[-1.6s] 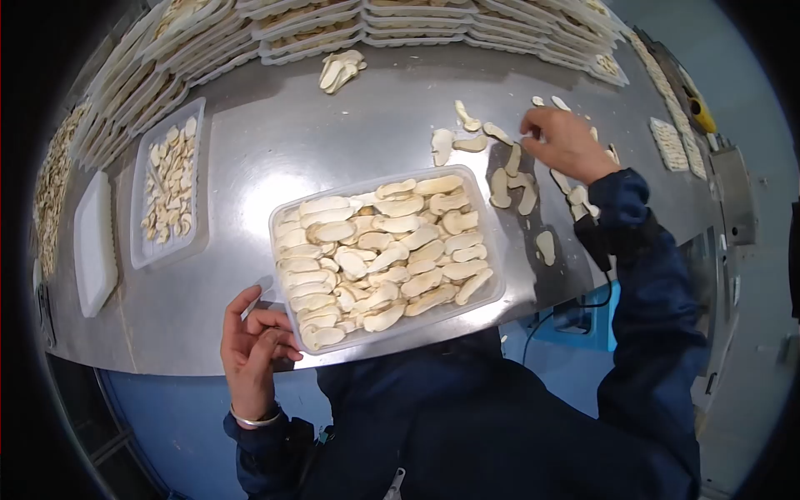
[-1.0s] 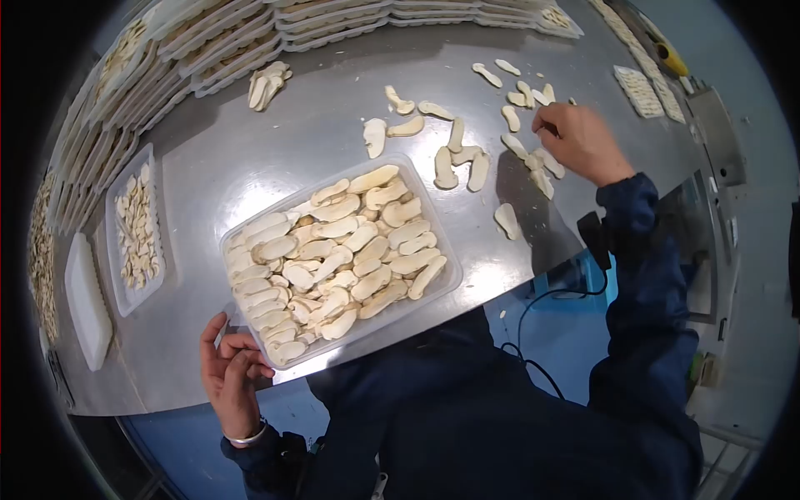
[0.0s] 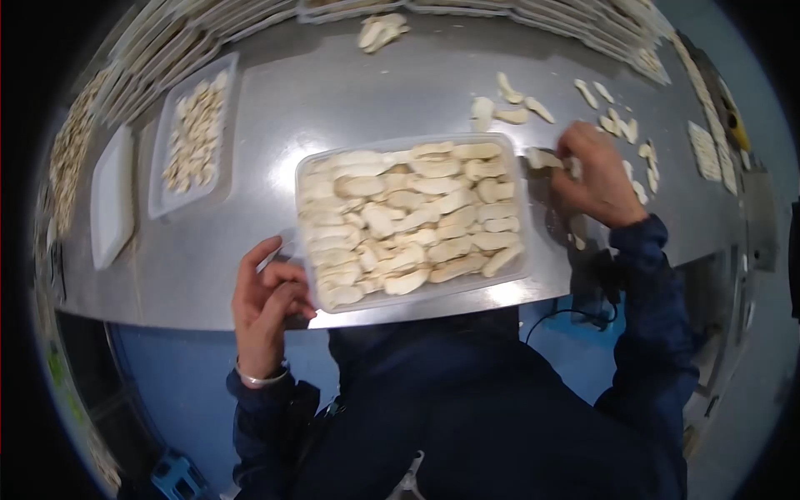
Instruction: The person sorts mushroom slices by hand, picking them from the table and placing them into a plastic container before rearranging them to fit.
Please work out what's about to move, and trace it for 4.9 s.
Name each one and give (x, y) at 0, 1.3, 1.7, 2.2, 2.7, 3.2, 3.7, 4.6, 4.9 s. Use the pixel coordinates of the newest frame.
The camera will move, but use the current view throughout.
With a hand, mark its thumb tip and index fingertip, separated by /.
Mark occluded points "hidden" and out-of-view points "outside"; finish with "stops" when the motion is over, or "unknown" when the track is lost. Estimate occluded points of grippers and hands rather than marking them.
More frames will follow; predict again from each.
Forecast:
thick-capped mushroom slice: (544, 159) (372, 199) (360, 199) stops
small white mushroom slice: hidden (628, 175) (628, 175) (628, 175) (628, 175) (625, 170) (535, 189) (360, 214) (366, 211)
right hand: (565, 169)/(573, 157) (401, 214)/(394, 201) (384, 209)/(381, 202) (380, 209)/(376, 197) (665, 182)/(668, 183) (632, 181)/(637, 178) (536, 198)/(546, 184) (380, 220)/(373, 209) (393, 220)/(387, 197)

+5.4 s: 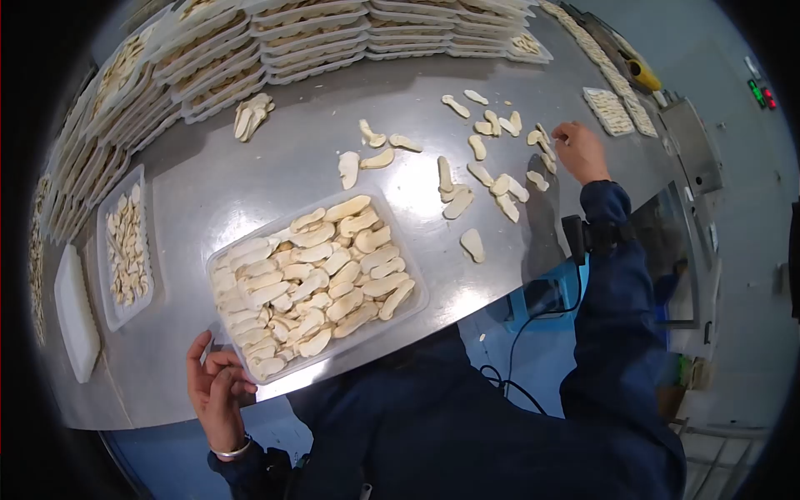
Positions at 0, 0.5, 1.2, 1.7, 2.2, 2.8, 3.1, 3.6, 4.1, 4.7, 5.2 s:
slender white mushroom slice: (548, 147) (546, 147) (507, 158) (386, 242) (268, 305) stops
small squarish mushroom piece: (518, 189) (518, 189) (518, 189) (518, 189) (518, 189) (518, 189) (518, 189) (519, 186) (525, 210) (533, 217) (534, 217)
right hand: (561, 140)/(557, 135) (552, 151)/(557, 153) (519, 165)/(520, 158) (400, 253)/(391, 237) (286, 310)/(281, 303) (321, 278)/(303, 266) (553, 177)/(554, 174) (522, 195)/(530, 186) (541, 211)/(531, 201) (545, 207)/(548, 195) (514, 221)/(523, 213)

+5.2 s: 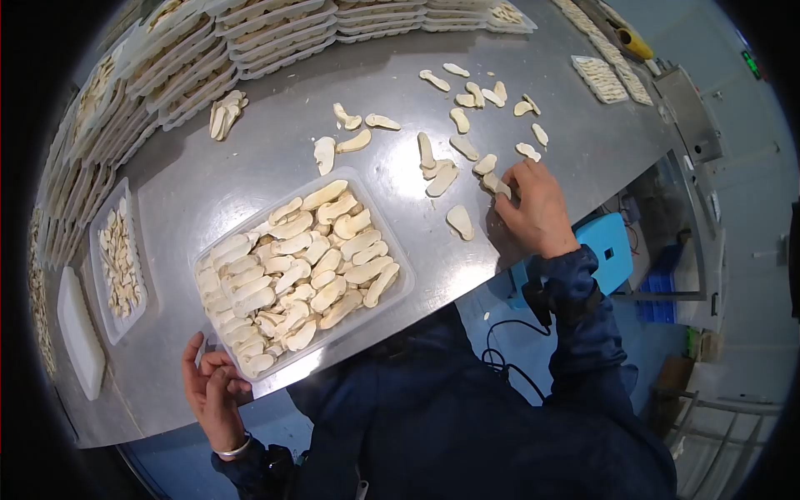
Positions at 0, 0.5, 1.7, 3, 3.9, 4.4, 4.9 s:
tapered mushroom slice: (496, 186) (421, 211) (258, 317) stops
long narrow mushroom slice: (435, 80) (435, 80) (435, 80) (435, 80) (435, 84) (265, 340) (255, 337)
right hand: (503, 195)/(513, 186) (439, 224)/(440, 206) (282, 306)/(256, 290) (429, 108)/(433, 97) (448, 93)/(457, 85) (299, 334)/(286, 324) (287, 331)/(278, 321)

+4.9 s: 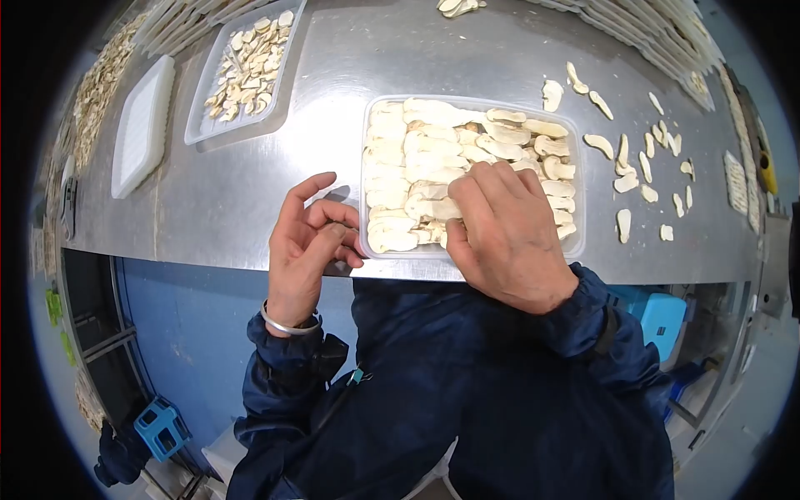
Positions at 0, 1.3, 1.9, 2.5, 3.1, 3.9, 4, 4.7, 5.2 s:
left hand: (337, 226)/(332, 178) (349, 206)/(374, 238) (365, 182)/(382, 227) (370, 179)/(385, 220) (362, 195)/(373, 235) (373, 204)/(381, 242) (373, 204)/(381, 242) (298, 208)/(315, 208) (320, 210)/(319, 188)
right hand: (466, 223)/(469, 208) (529, 170)/(507, 200) (513, 170)/(491, 197) (506, 172)/(485, 195) (520, 183)/(502, 206) (505, 193)/(487, 215) unknown

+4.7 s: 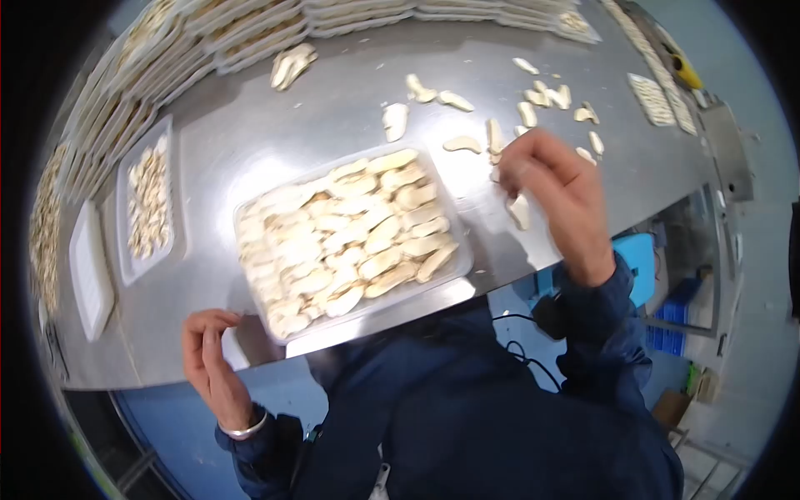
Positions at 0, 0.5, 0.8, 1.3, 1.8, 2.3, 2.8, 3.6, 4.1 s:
short cream mushroom slice: (542, 92) (542, 92) (542, 92) (542, 92) (542, 92) (544, 91) (545, 83) (312, 296) (315, 296)
curved mushroom slice: (462, 144) (462, 144) (468, 143) (462, 163) stops
thin small mushroom slice: hidden (606, 113) (606, 113) (598, 111) (593, 110) (553, 139) stops
left hand: (208, 328)/(221, 322) (229, 320)/(226, 298) (228, 316)/(225, 295) (229, 316)/(226, 295) (225, 314)/(224, 297) (227, 314)/(224, 295) (233, 315)/(231, 293) stops
right hand: (511, 168)/(504, 174) (571, 162)/(566, 158) (501, 157)/(499, 138) (581, 114)/(576, 105) (597, 117)/(598, 115) (556, 96)/(564, 101) (550, 96)/(564, 98) (333, 302)/(330, 294) (399, 179)/(400, 160)

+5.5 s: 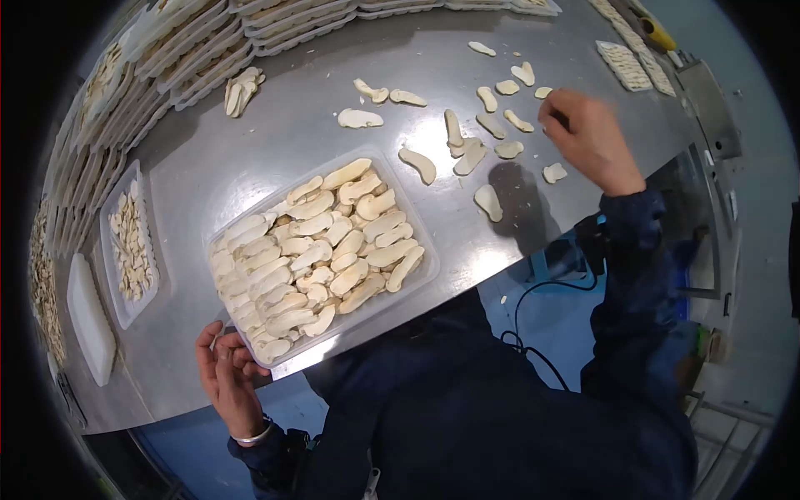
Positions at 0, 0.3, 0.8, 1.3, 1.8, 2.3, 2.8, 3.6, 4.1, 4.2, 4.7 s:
wide white mushroom slice: (360, 119) (360, 119) (358, 116) (361, 197) (300, 330) stops
straight beige mushroom slice: (452, 127) (452, 127) (452, 127) (452, 127) (452, 127) (452, 127) (452, 127) (452, 127) (428, 126) (412, 129) (412, 129)
right hand: (550, 116)/(550, 115) (455, 96)/(448, 85) (365, 121)/(373, 103) (388, 203)/(382, 179) (314, 335)/(304, 329) (312, 337)/(300, 327) (540, 150)/(541, 144) (498, 193)/(512, 197) (490, 180)/(474, 171) (498, 178)/(488, 169) (472, 167)/(478, 154)

